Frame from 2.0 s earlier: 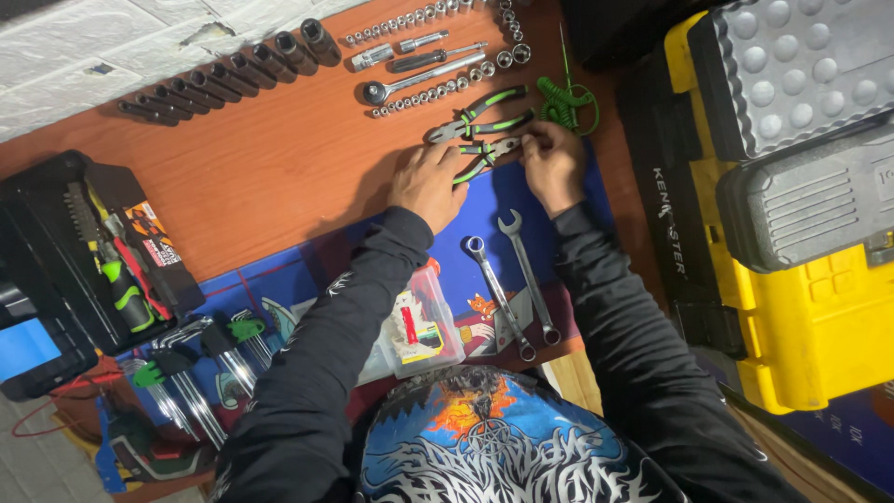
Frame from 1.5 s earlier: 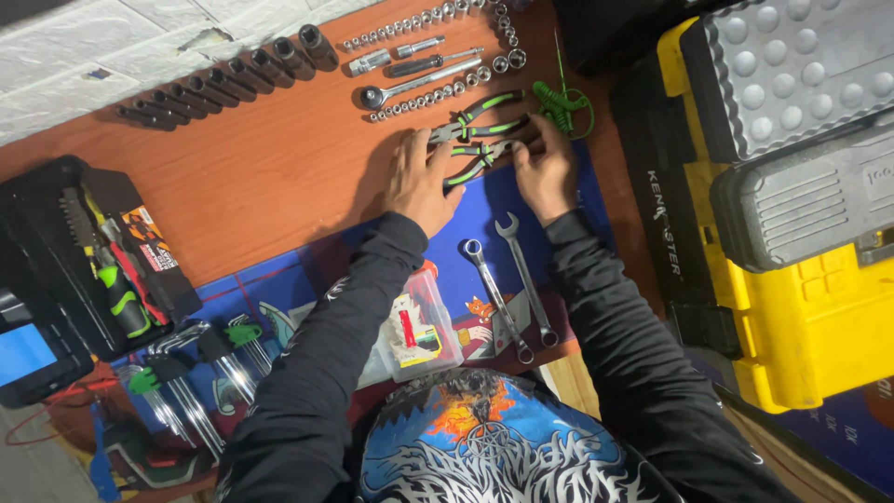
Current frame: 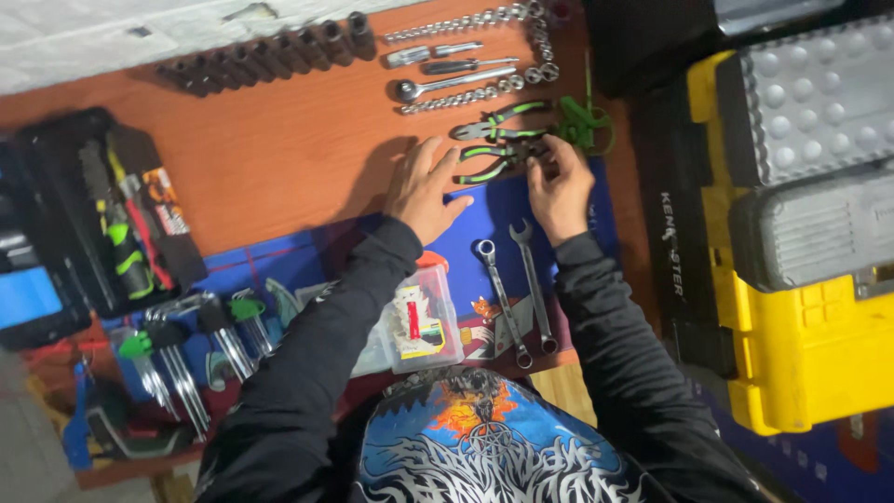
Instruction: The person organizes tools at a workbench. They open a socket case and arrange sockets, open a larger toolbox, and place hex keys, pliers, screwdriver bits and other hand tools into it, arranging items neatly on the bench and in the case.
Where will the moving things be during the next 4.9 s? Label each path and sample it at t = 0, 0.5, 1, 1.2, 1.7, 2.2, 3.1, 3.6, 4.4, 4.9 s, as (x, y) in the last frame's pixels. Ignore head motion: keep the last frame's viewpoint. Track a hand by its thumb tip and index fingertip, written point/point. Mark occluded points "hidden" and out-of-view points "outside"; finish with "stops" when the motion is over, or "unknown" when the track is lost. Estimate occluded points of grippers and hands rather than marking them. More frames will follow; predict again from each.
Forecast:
red utility knife: (148, 243) (148, 243) (148, 243) (139, 196) (144, 215) (316, 172) (372, 107) (368, 107) (378, 106) (360, 114)
left hand: (466, 203)/(454, 152) (299, 244)/(263, 215) (165, 253)/(143, 230) (174, 237)/(137, 207) (168, 252)/(127, 223) (315, 199)/(307, 173) (374, 136)/(372, 122) (374, 150)/(366, 132) (306, 208)/(291, 186) (223, 239)/(196, 217)
right hand: (530, 159)/(542, 135) (356, 201)/(350, 181) (167, 250)/(152, 228) (160, 260)/(140, 237) (183, 238)/(181, 219) (330, 190)/(326, 180) (378, 154)/(375, 128) (377, 155)/(379, 125) (383, 156)/(382, 134) (340, 180)/(342, 148)

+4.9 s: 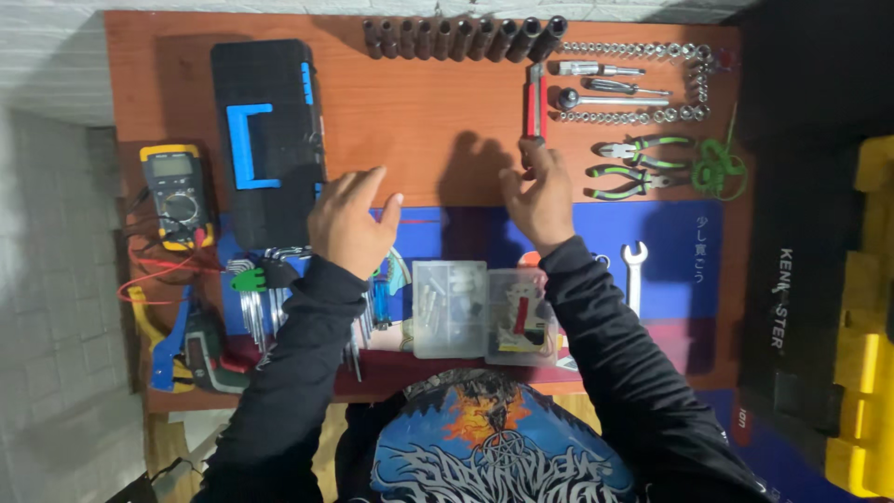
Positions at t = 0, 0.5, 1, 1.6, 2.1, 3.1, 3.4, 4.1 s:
black toolbox with blue handle and latches: (270, 144) (268, 142) (248, 152) (263, 144) stops
gray screwdriver bit holder: (265, 105) (265, 105) (265, 105) (265, 105) (265, 105) (297, 120) (368, 161) (540, 173)
left hand: (396, 200)/(380, 172) (327, 222)/(243, 155) (222, 230)/(195, 166) (251, 241)/(256, 208) (284, 275)/(272, 232) (322, 213)/(300, 171) (372, 203)/(333, 156) (554, 183)/(550, 176)
right hand: (505, 172)/(518, 142) (343, 207)/(343, 173) (306, 204)/(293, 174) (281, 220)/(278, 206) (299, 173)/(292, 155) (299, 126)/(296, 117) (403, 162)/(403, 166) (580, 176)/(574, 179)

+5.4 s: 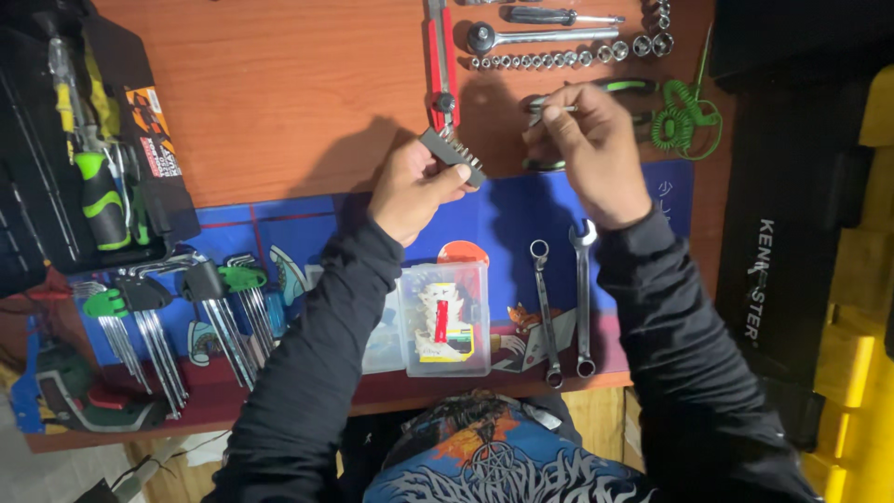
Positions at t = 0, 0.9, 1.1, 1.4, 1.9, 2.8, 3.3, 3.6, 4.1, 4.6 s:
gray screwdriver bit holder: (453, 156) (451, 151) (452, 153) (454, 153) (457, 156) (464, 156) (459, 179) (458, 175) (469, 185) (470, 183)
small silver screwdriver bit: (548, 116) hidden hidden hidden hidden (504, 89) stops
left hand: (463, 170)/(463, 160) (463, 164)/(459, 156) (464, 165)/(462, 157) (466, 166)/(468, 160) (469, 169)/(470, 162) (479, 174)/(475, 167) (467, 188)/(468, 180) (466, 186)/(467, 180) (477, 196)/(475, 189) (477, 192)/(477, 186)
right hand: (546, 110)/(543, 118) (515, 86)/(514, 82) (515, 84)/(515, 79) (513, 96)/(512, 81) (504, 108)/(506, 80) (502, 168)/(504, 168) (536, 115)/(534, 113) (508, 95)/(508, 88) (513, 108)/(514, 85) (506, 113)/(506, 85)

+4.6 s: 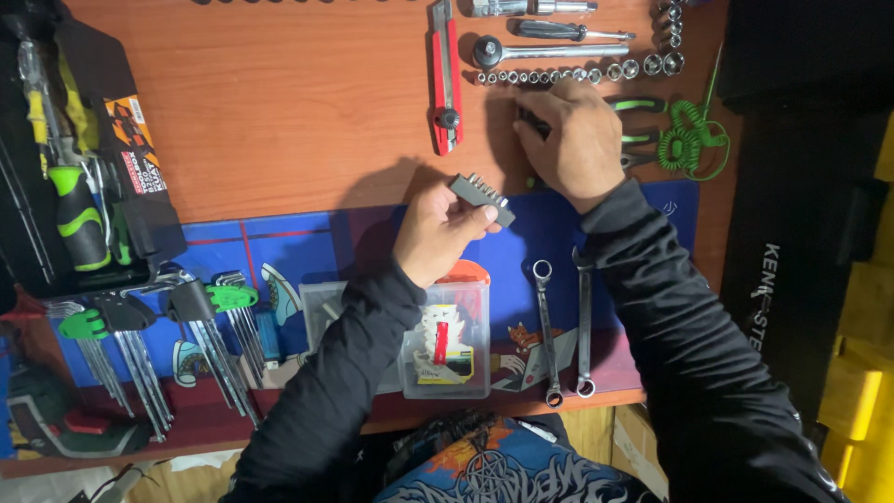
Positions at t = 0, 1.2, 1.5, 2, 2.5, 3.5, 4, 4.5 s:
gray screwdriver bit holder: (482, 201) (473, 174) (465, 186) (470, 196) (479, 201) (473, 182) (471, 202) (477, 203)
small silver screwdriver bit: hidden (515, 169) hidden hidden hidden (512, 106) stops
left hand: (488, 209)/(488, 202) (485, 187)/(486, 181) (473, 193)/(477, 187) (477, 206)/(481, 200) (486, 209)/(489, 206) (488, 199)/(491, 194) (478, 209)/(480, 206) (481, 212)/(485, 209)
right hand: (521, 127)/(523, 99) (524, 157)/(523, 163) (513, 110)/(514, 106) (531, 108)/(531, 89) (514, 123)/(515, 99) (503, 181)/(501, 185) (512, 109)/(515, 99) (534, 116)/(533, 95)

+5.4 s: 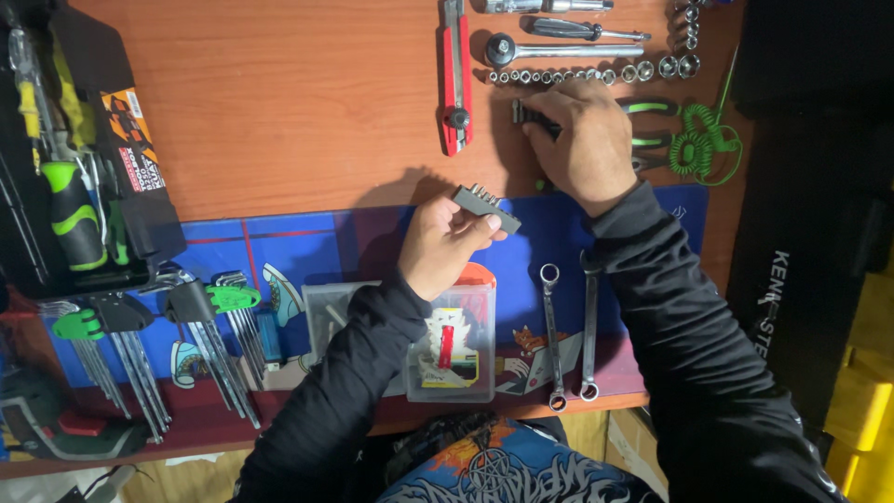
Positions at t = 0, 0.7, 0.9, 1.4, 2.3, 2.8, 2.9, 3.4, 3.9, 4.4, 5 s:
gray screwdriver bit holder: (486, 210) (481, 184) (482, 180) (479, 192) (490, 187) (493, 189) (492, 189) (481, 184) (483, 185) (485, 191) (490, 192)
small silver screwdriver bit: hidden (498, 177) (501, 175) hidden hidden (508, 109) stops
small silver screwdriver bit: hidden hidden hidden hidden hidden hidden hidden hidden (497, 177) (497, 148) (497, 113)
left hand: (492, 219)/(493, 217) (498, 199)/(497, 192) (496, 197)/(499, 192) (489, 200)/(486, 191) (504, 198)/(500, 190) stops
right hand: (532, 131)/(530, 103) (508, 188)/(503, 183) (511, 183)/(510, 182) (519, 113)/(518, 110) (511, 132)/(497, 96) (509, 128)/(506, 89) (510, 130)/(508, 89) (516, 185)/(503, 170) (510, 181)/(508, 183) (504, 122)/(511, 113) (519, 109)/(518, 93)

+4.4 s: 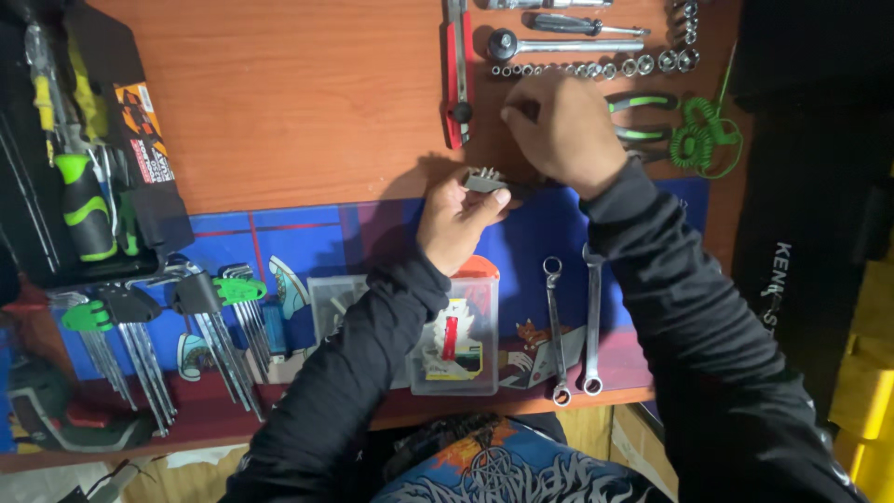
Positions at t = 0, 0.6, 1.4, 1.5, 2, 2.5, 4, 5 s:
small silver screwdriver bit: (501, 139) (500, 104) stops
right hand: (508, 114)/(515, 106) (523, 101)/(521, 86) (511, 124)/(504, 86) (512, 124)/(507, 87) (555, 135)/(555, 110) (503, 180)/(499, 170) (511, 100)/(504, 80) (505, 171)/(494, 161)

